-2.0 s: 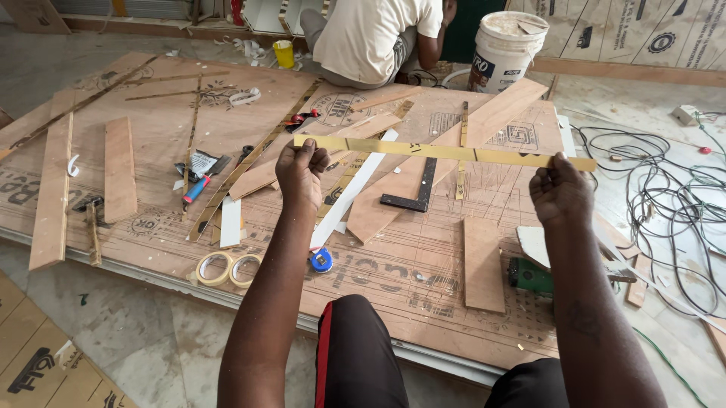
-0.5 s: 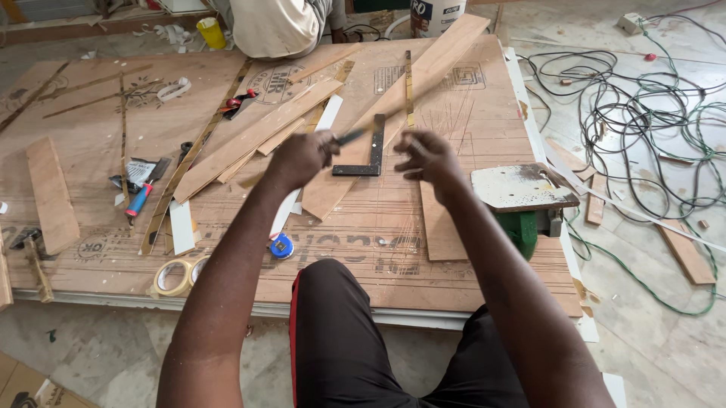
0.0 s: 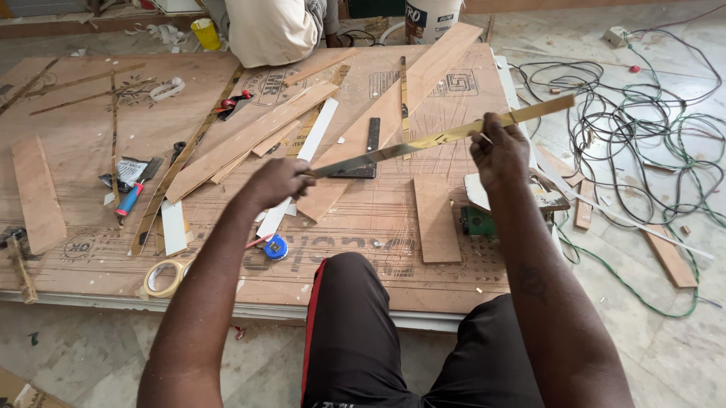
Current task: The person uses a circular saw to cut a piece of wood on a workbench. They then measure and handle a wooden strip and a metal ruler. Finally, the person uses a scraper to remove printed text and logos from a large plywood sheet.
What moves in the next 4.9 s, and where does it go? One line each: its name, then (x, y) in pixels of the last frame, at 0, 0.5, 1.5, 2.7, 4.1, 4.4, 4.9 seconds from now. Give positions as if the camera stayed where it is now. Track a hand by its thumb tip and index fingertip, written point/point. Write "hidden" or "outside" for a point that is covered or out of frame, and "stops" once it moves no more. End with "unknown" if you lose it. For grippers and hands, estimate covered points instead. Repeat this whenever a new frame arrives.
thin gold laminate strip: (437, 139) (437, 123) (466, 73) (387, 120) (299, 98) (362, 55) (373, 162)
left hand: (312, 177)/(313, 183) (295, 143)/(290, 140) (392, 164)/(389, 162) (216, 156)/(218, 158) (320, 127)/(320, 127) (361, 129)/(357, 119) (370, 156)/(372, 160)
right hand: (494, 114)/(487, 119) (496, 108)/(495, 112) (415, 108)/(408, 107) (464, 95)/(468, 91) (385, 168)/(387, 173) (383, 167)/(385, 175) (382, 191)/(381, 195)

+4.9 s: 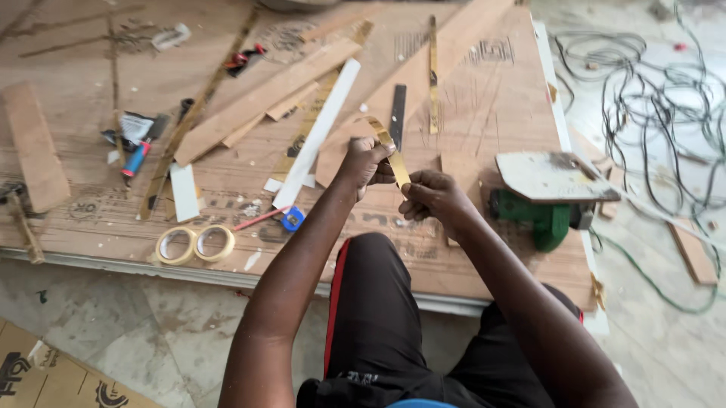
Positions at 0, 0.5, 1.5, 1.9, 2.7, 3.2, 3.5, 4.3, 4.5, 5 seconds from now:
thin gold laminate strip: (388, 147) (472, 75) (431, 90) stops
chisel with blue and red handle: (144, 147) (144, 147) (144, 147) (144, 147) (144, 147) (144, 147) (144, 147) (144, 147) (169, 165) (325, 123)
red pencil: (260, 218) (260, 218) (271, 182) (292, 200) (323, 175) (286, 171) (184, 205) (167, 195) (163, 181) (307, 185)
blue tape measure: (293, 219) (293, 219) (293, 219) (317, 213) (338, 200) (344, 206) stops
left hand: (392, 144)/(393, 148) (359, 193)/(349, 186) (274, 197)/(267, 193) (322, 214)/(307, 195) (329, 183)/(325, 185) (290, 170)/(290, 169) (192, 196)/(185, 192) (179, 188)/(165, 187) (170, 183)/(156, 191) (305, 162)/(319, 162)
right hand: (406, 184)/(403, 188) (467, 85)/(479, 79) (406, 229)/(405, 202) (407, 232)/(409, 206) (404, 233)/(391, 194) (403, 240)/(390, 193) (409, 244)/(395, 200) (421, 243)/(407, 205) (415, 247)/(400, 207) (370, 194)/(377, 186)

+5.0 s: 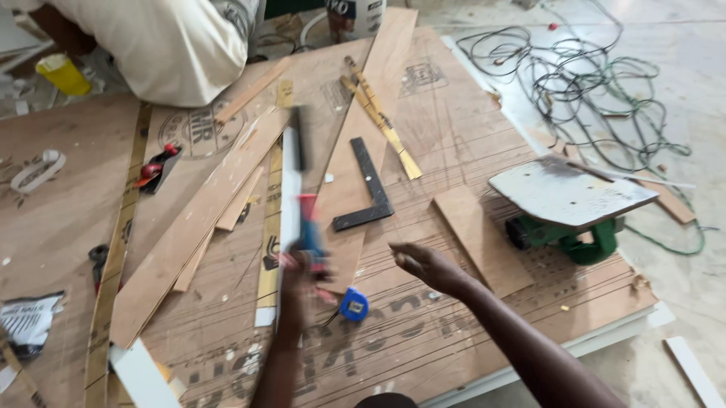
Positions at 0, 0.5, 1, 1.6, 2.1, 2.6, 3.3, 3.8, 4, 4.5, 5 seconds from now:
chisel with blue and red handle: (305, 198) (640, 134) outside outside outside outside outside outside outside outside outside
red pencil: (323, 295) (451, 207) (435, 186) (451, 132) (451, 132) (451, 132) hidden hidden hidden hidden hidden
left hand: (299, 260)/(311, 248) (455, 202)/(464, 203) (439, 181)/(429, 187) outside outside outside outside outside outside outside outside
right hand: (395, 261)/(392, 245) (634, 154)/(632, 138) (722, 121)/(714, 110) outside outside outside outside outside outside outside outside

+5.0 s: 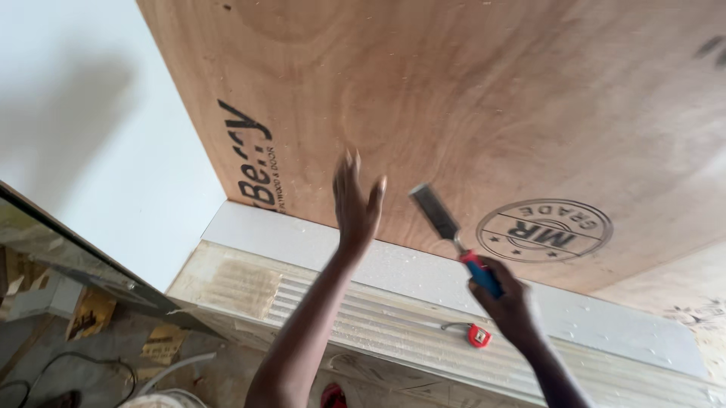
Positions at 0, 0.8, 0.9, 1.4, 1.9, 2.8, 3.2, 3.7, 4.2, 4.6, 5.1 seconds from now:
chisel with blue and red handle: (458, 245) (448, 106) (428, 98) (378, 94) (359, 89) (357, 66) (345, 31) (351, 37) outside outside (413, 57)
left hand: (382, 183)/(352, 156) (341, 128)/(313, 137) (387, 130)/(353, 130) (383, 96)/(346, 100) (363, 89)/(331, 100) (366, 66)/(329, 73) (352, 30)/(311, 36) (359, 38)/(319, 40) (371, 5)/outside (360, 17)/outside (418, 77)/(381, 46)
right hand: (471, 284)/(478, 258) (476, 121)/(470, 100) (454, 113)/(446, 93) (408, 102)/(396, 90) (382, 91)/(374, 84) (384, 74)/(377, 64) (370, 42)/(367, 31) (377, 46)/(372, 34) (395, 4)/outside (379, 10)/outside (432, 74)/(436, 58)

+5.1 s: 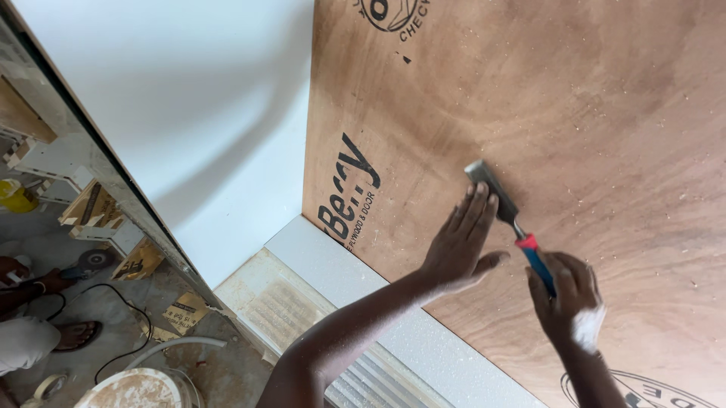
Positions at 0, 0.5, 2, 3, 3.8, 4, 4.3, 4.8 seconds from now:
chisel with blue and red handle: (518, 229) (517, 225) (544, 155) (537, 143) (439, 257) (435, 253) (433, 244) (420, 238)
left hand: (508, 253)/(488, 192) (511, 249)/(494, 190) (568, 175)/(526, 107) (539, 163)/(498, 102) (448, 259)/(431, 243) (445, 260)/(424, 237) (445, 252)/(412, 230) (432, 240)/(399, 228)
right hand: (529, 263)/(545, 253) (522, 261)/(545, 252) (549, 197)/(570, 181) (554, 184)/(575, 177) (455, 280)/(456, 266) (451, 273)/(452, 261) (452, 263)/(449, 251) (439, 255)/(439, 245)

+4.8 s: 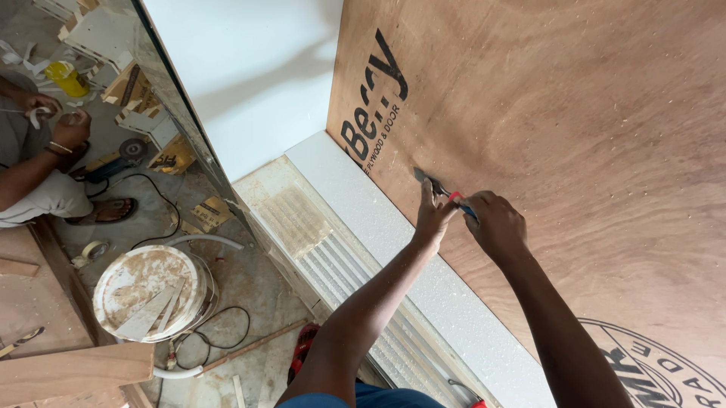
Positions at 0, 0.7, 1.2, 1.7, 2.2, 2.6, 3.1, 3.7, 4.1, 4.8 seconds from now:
chisel with blue and red handle: (449, 194) (441, 178) (428, 166) (422, 166) (418, 171) (418, 167) (456, 174) (482, 194) (460, 197) (440, 199)
left hand: (461, 198)/(428, 179) (448, 178)/(417, 168) (437, 163)/(409, 161) (429, 165)/(401, 159) (428, 169)/(399, 164) (424, 169)/(397, 159) (464, 180)/(430, 159) (492, 217)/(457, 185) (471, 209)/(441, 185) (455, 216)/(427, 195)
right hand: (467, 216)/(469, 204) (455, 193)/(459, 181) (442, 181)/(446, 171) (434, 179)/(437, 169) (431, 187)/(434, 176) (432, 187)/(436, 176) (475, 196)/(481, 186) (509, 214)/(517, 199) (480, 216)/(489, 204) (454, 216)/(465, 206)

